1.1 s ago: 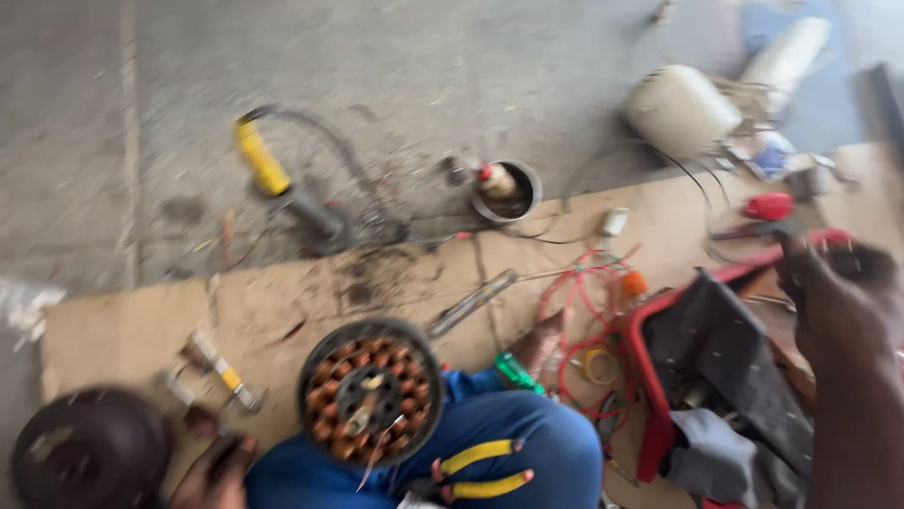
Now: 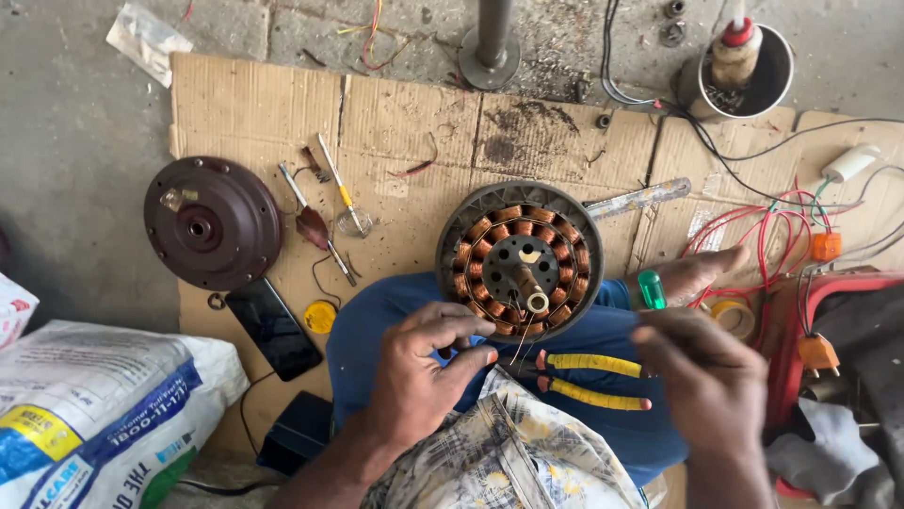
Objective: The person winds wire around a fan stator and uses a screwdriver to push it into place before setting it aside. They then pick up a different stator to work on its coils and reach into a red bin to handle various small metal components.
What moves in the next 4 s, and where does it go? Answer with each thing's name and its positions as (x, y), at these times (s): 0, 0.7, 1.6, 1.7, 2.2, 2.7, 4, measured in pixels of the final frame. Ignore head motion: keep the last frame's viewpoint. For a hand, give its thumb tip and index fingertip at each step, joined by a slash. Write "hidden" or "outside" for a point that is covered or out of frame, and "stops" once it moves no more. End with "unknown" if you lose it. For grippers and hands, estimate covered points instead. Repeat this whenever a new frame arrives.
thin copper lead wire: (520, 342) (522, 346) (528, 346) (528, 346) (528, 346) (528, 346) (434, 297)
left hand: (491, 355)/(488, 326) (469, 341)/(463, 328) (454, 344)/(446, 330) (455, 341)/(448, 330) (503, 371)/(501, 356) (478, 345)/(473, 333) (407, 315)/(407, 307)
right hand: (653, 336)/(656, 317) (537, 358)/(533, 345) (583, 371)/(588, 362) (600, 347)/(607, 335) (594, 341)/(598, 331) (856, 375)/(865, 367) (859, 438)/(877, 410)

